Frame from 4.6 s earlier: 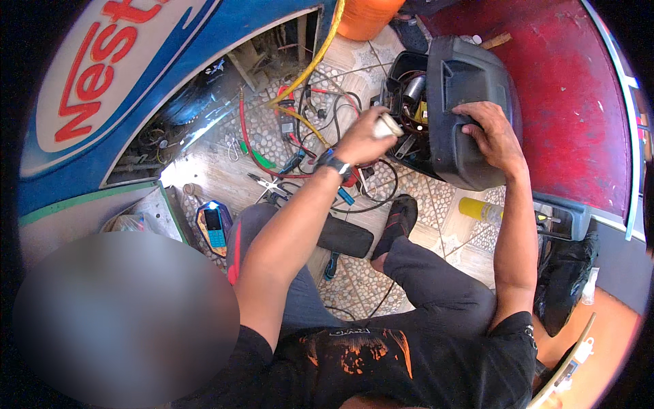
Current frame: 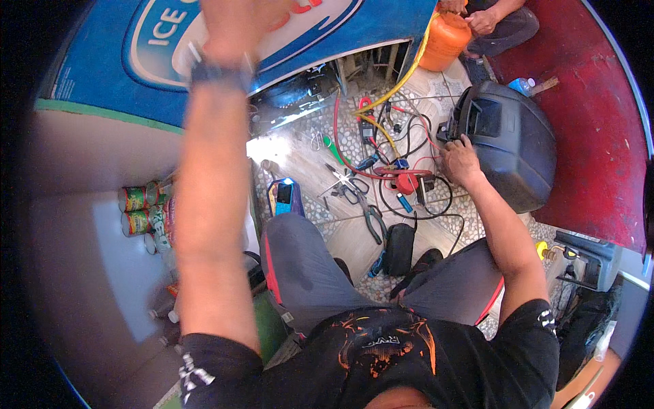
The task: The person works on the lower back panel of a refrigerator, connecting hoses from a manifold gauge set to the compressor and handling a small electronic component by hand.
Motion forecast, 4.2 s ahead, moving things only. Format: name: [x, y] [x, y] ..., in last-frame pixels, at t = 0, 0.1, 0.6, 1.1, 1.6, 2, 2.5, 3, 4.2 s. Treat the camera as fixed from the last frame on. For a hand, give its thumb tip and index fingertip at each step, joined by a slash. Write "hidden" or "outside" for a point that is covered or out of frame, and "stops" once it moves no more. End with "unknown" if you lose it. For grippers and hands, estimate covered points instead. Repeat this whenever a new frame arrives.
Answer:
red manifold gauge with hoses: [406, 180] [406, 180] [406, 180] [406, 180] [419, 170] [429, 138] [416, 133] [420, 124] [395, 119]
left hand: outside [302, 61]/[298, 60] [305, 121]/[307, 123] [374, 198]/[368, 184] [400, 180]/[405, 164] [400, 139]/[389, 126] [386, 114]/[393, 119] [350, 90]/[354, 98] [272, 87]/[276, 95]
right hand: [439, 160]/[442, 153] [428, 170]/[433, 159] [399, 240]/[401, 234] [405, 226]/[408, 219] [411, 198]/[415, 193] [427, 128]/[426, 121] [389, 159]/[412, 110] [401, 149]/[416, 115] [403, 148]/[413, 120]

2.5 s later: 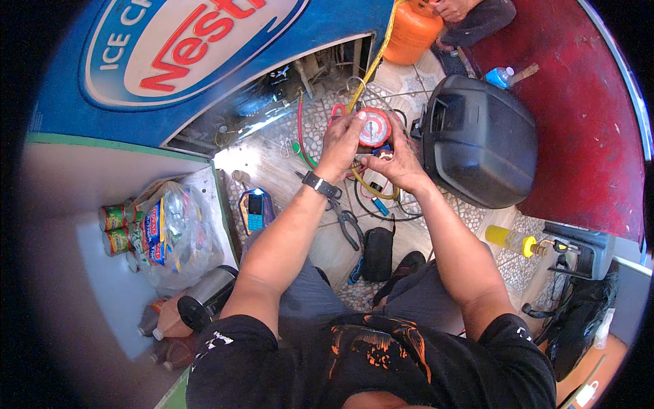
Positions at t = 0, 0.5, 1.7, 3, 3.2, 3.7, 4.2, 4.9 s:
red manifold gauge with hoses: [374, 132] [381, 122] [355, 118] [353, 136] [364, 133] [350, 131] [332, 142] [341, 133]
left hand: [360, 115]/[370, 120] [324, 92]/[330, 100] [251, 91]/[256, 100] [256, 92]/[258, 99] [266, 104]/[265, 107] [347, 148]/[364, 153] [349, 143]/[370, 152] [345, 141]/[359, 132]
right hand: [364, 162]/[389, 110] [377, 151]/[394, 115] [380, 150]/[392, 120] [382, 151]/[393, 124] [377, 148]/[388, 119] [365, 145]/[385, 112] [350, 155]/[374, 119] [343, 165]/[377, 116]

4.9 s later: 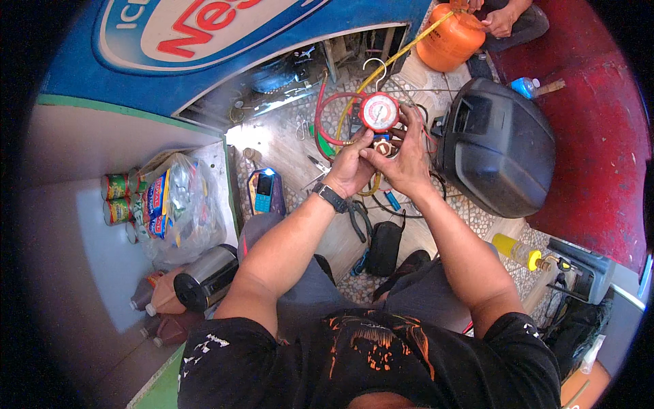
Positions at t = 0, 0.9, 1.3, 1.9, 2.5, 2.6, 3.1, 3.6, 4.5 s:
left hand: [368, 128]/[383, 121] [358, 126]/[377, 125] [359, 125]/[377, 129] [358, 127]/[378, 137] [364, 131]/[383, 140] [365, 133]/[383, 143] [367, 134]/[385, 143] [366, 135]/[384, 143] [364, 134]/[380, 145]
right hand: [364, 153]/[403, 108] [373, 156]/[381, 128] [378, 153]/[383, 127] [375, 150]/[385, 127] [463, 98]/[466, 91] [461, 108]/[482, 87] [422, 128]/[425, 115] [414, 126]/[419, 121] [377, 153]/[402, 137]

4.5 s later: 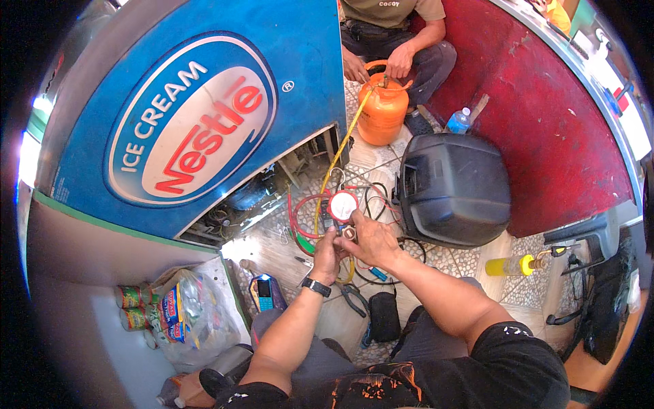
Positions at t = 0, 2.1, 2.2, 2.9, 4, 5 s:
right hand: [341, 241]/[358, 220] [346, 243]/[354, 230] [346, 243]/[354, 230] [350, 246]/[346, 232] [358, 242]/[342, 230] [353, 241]/[348, 221]

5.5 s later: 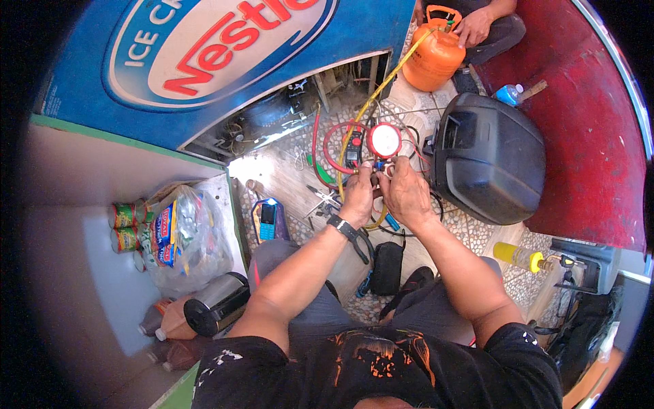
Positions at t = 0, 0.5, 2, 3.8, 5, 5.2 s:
red manifold gauge with hoses: [384, 144] [397, 155] [414, 181] stops
right hand: [381, 176]/[396, 164] [388, 181]/[403, 169] [385, 100]/[380, 97] [474, 137]/[475, 126] [470, 135]/[470, 130] [472, 136]/[472, 131]

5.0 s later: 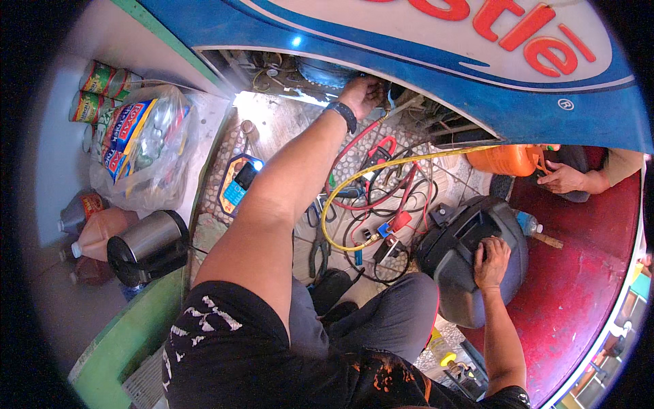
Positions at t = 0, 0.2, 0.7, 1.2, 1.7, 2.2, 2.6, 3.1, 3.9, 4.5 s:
left hand: [375, 78]/[379, 80] [378, 79]/[383, 82] [377, 75]/[381, 83] [378, 67]/[383, 82] [375, 67]/[382, 80] [377, 66]/[384, 80] [375, 75]/[383, 81] [379, 75]/[383, 69] [381, 77]/[379, 73] [347, 75]/[350, 73]

